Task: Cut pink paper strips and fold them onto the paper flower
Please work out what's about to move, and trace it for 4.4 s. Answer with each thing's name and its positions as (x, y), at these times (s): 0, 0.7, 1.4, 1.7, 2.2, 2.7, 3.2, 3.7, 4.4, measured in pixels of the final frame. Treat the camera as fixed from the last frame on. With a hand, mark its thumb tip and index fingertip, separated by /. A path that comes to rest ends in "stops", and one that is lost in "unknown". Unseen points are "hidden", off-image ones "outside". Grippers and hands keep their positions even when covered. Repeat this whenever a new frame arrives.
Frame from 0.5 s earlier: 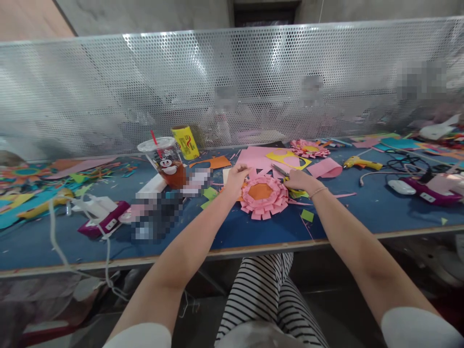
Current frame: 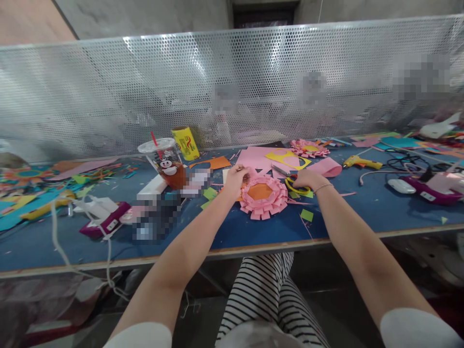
yellow-handled scissors: (289, 180) (276, 171) (269, 176) (269, 177) (269, 175) (270, 172) (288, 171) (299, 174) (299, 174)
small pink paper strip: (249, 172) (244, 166) (246, 165) (247, 166) (248, 166) (249, 166) (253, 170) (262, 173) (261, 171)
left hand: (251, 169)/(246, 170) (248, 163)/(242, 169) (247, 162)/(244, 169) (249, 162)/(244, 169) (250, 161)/(244, 167) (249, 161)/(244, 167) (254, 167)/(250, 168) (260, 171)/(256, 169) (262, 173)/(259, 167)
right hand: (295, 185)/(297, 183) (269, 172)/(274, 172) (263, 179)/(269, 182) (263, 179)/(269, 182) (261, 179)/(269, 182) (266, 172)/(273, 176) (286, 168)/(287, 163) (266, 177)/(264, 179) (264, 174)/(269, 174)

